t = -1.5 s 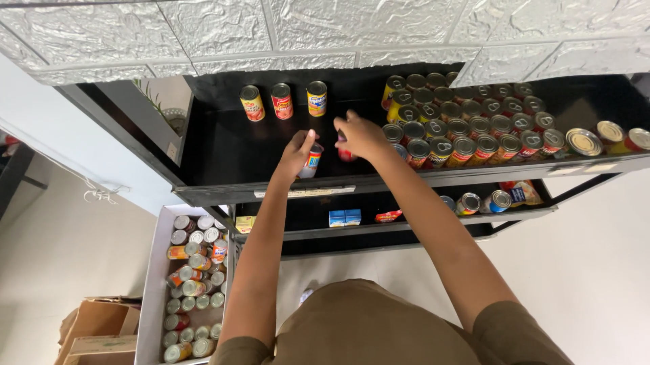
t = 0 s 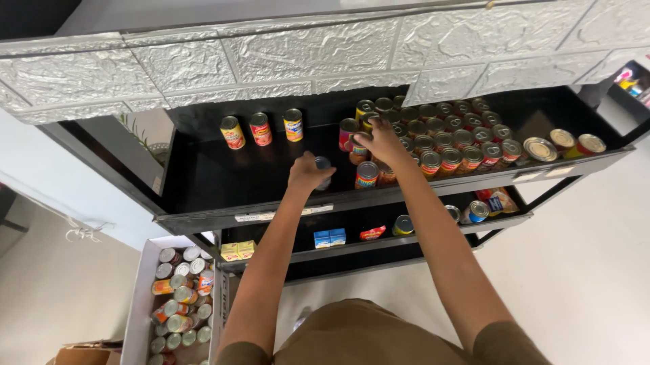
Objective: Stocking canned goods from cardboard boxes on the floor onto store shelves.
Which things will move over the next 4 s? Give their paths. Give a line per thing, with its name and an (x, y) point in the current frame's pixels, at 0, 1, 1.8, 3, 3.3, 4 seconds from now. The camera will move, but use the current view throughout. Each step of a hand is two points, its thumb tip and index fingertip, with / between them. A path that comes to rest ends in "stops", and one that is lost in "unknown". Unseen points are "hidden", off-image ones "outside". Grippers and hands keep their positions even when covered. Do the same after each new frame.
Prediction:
red can with blue lettering: (322, 172) (358, 156) (352, 154) stops
left hand: (333, 173)/(311, 163) (338, 130)/(337, 128) (293, 304)/(291, 299) outside/(145, 363) outside/(159, 361) outside/(140, 364)
right hand: (355, 142)/(368, 116) (383, 187)/(381, 173) (308, 296)/(300, 291) (181, 349)/(180, 352) (183, 350)/(180, 354) (166, 337)/(170, 333)

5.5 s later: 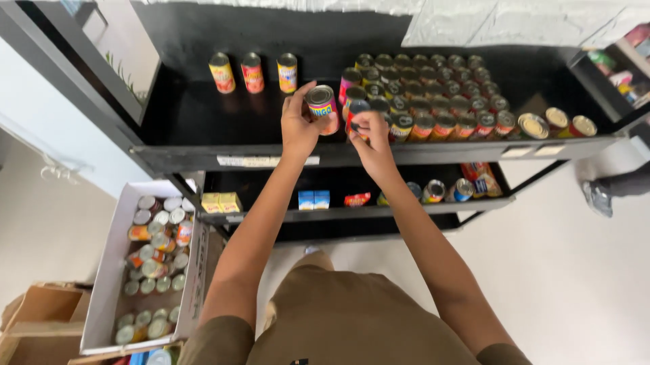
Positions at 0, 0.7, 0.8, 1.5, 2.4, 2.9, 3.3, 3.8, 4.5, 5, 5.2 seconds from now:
orange and pink can: (323, 109) (320, 90) (321, 92) (346, 75) stops
left hand: (334, 113)/(315, 83) (325, 105)/(285, 87) (325, 102)/(299, 92) (340, 80)/(337, 82) (358, 147)/(349, 136) (350, 192)/(347, 168) (293, 271)/(288, 251) (202, 348)/(192, 334) (124, 336)/(121, 330) (131, 311)/(123, 307) (135, 304)/(129, 302)
right hand: (351, 135)/(357, 118) (336, 116)/(347, 91) (336, 116)/(349, 91) (341, 130)/(352, 102) (378, 171)/(387, 142) (358, 198)/(360, 172) (300, 263)/(292, 240) (212, 313)/(200, 305) (167, 289)/(159, 290) (140, 258)/(118, 245) (148, 262)/(131, 245)

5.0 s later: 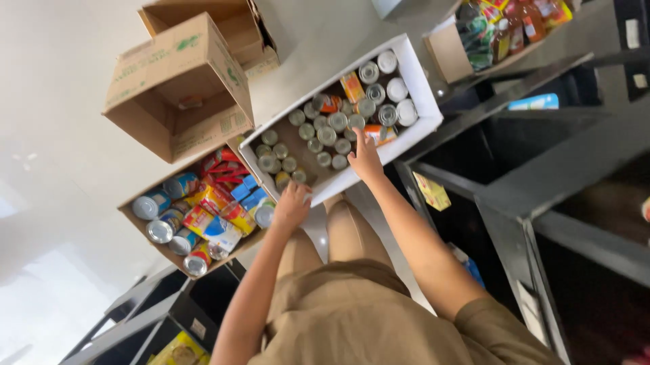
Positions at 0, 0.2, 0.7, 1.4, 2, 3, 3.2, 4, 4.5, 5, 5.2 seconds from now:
yellow Argentina can: (355, 124) (352, 121) (359, 155) (485, 364) outside (429, 353) (372, 345) (374, 342) (387, 343) (404, 342) (411, 345)
left hand: (308, 200)/(308, 190) (316, 200)/(315, 192) (321, 210)/(322, 196) outside/(501, 346) outside (434, 349)/(424, 328) (376, 332)/(363, 315) (376, 337)/(367, 321) (388, 336)/(376, 313) (403, 333)/(392, 308) (411, 334)/(398, 309)
right hand: (351, 154)/(355, 126) (343, 139)/(351, 109) (366, 155)/(374, 148) outside outside outside/(431, 362) (377, 364)/(376, 359) (377, 357)/(378, 362) (390, 358)/(389, 362) (407, 359)/(404, 362) (415, 361)/(411, 364)

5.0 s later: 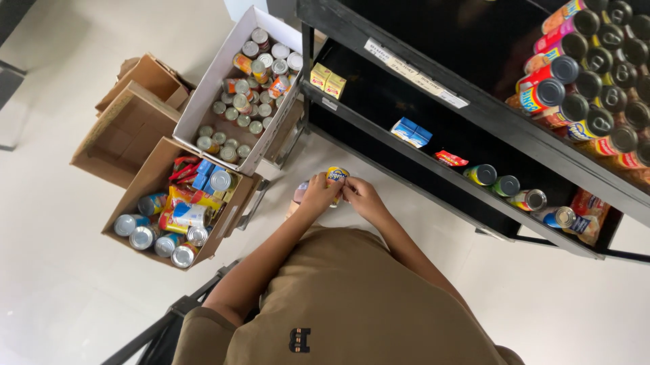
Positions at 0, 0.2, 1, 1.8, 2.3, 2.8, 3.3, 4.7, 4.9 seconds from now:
yellow Argentina can: (336, 179) (341, 176) (512, 39) (511, 26) outside stops
yellow Argentina can: outside outside outside outside outside (499, 11) (528, 15) (531, 21) (540, 24)
left hand: (342, 182)/(330, 176) (347, 177)/(335, 173) (495, 50)/outside (463, 58)/(454, 53) (460, 61)/(449, 56) (463, 58)/(452, 53) (461, 61)/(450, 54) (503, 44)/(508, 20) (468, 51)/(477, 40)
right hand: (343, 188)/(343, 194) (348, 183)/(349, 190) (492, 49)/(522, 42) (487, 42)/(491, 40) outside (505, 0)/outside (471, 45)/(496, 16) (488, 59)/(495, 60) (492, 61)/(494, 60)

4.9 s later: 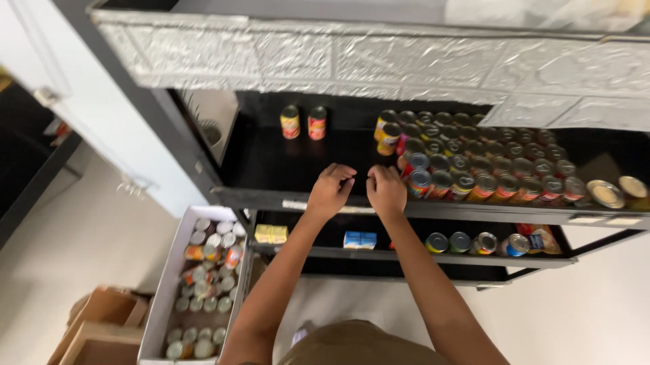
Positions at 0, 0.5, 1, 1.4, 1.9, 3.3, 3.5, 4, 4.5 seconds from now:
yellow Argentina can: hidden hidden (192, 275) (192, 275) (188, 294) (184, 313) (181, 329) (162, 317) (197, 290)
yellow Argentina can: (194, 252) (194, 252) (194, 252) (194, 252) (194, 252) (201, 255) (198, 254) (183, 257) (248, 279)
left hand: (351, 181)/(352, 174) (273, 347)/(271, 341) (228, 344)/(226, 341) (194, 295)/(178, 286) (177, 293)/(173, 302) (177, 301)/(178, 310) (175, 317)/(178, 325) (148, 309)/(160, 302) (200, 279)/(200, 267)
right hand: (370, 180)/(372, 178) (289, 325)/(280, 322) (262, 323)/(258, 321) (225, 284)/(222, 283) (222, 278)/(219, 279) (197, 259)/(202, 250) (191, 260)/(197, 248) (178, 244)/(163, 261) (248, 267)/(234, 272)

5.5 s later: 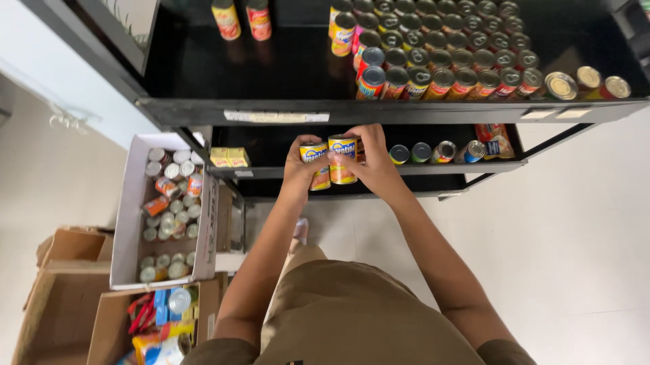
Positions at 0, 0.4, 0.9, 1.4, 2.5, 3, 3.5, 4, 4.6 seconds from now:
yellow Argentina can: (316, 165) (298, 92) (304, 64) (341, 57) (338, 72) hidden hidden hidden hidden
yellow Argentina can: (343, 159) (340, 60) (341, 50) (344, 49) (344, 49) hidden hidden hidden hidden
left hand: (331, 156)/(319, 142) (308, 76)/(297, 64) (295, 36)/(302, 34) (353, 70)/(331, 41) (281, 248)/(279, 237) (215, 298)/(216, 293) (143, 282)/(144, 283) (164, 286)/(165, 285) (140, 275)/(131, 274)
right hand: (336, 157)/(347, 136) (339, 60)/(348, 38) (345, 44)/(339, 26) (375, 43)/(378, 42) (293, 238)/(291, 235) (256, 262)/(257, 261) (201, 236)/(199, 240) (179, 215)/(174, 213) outside

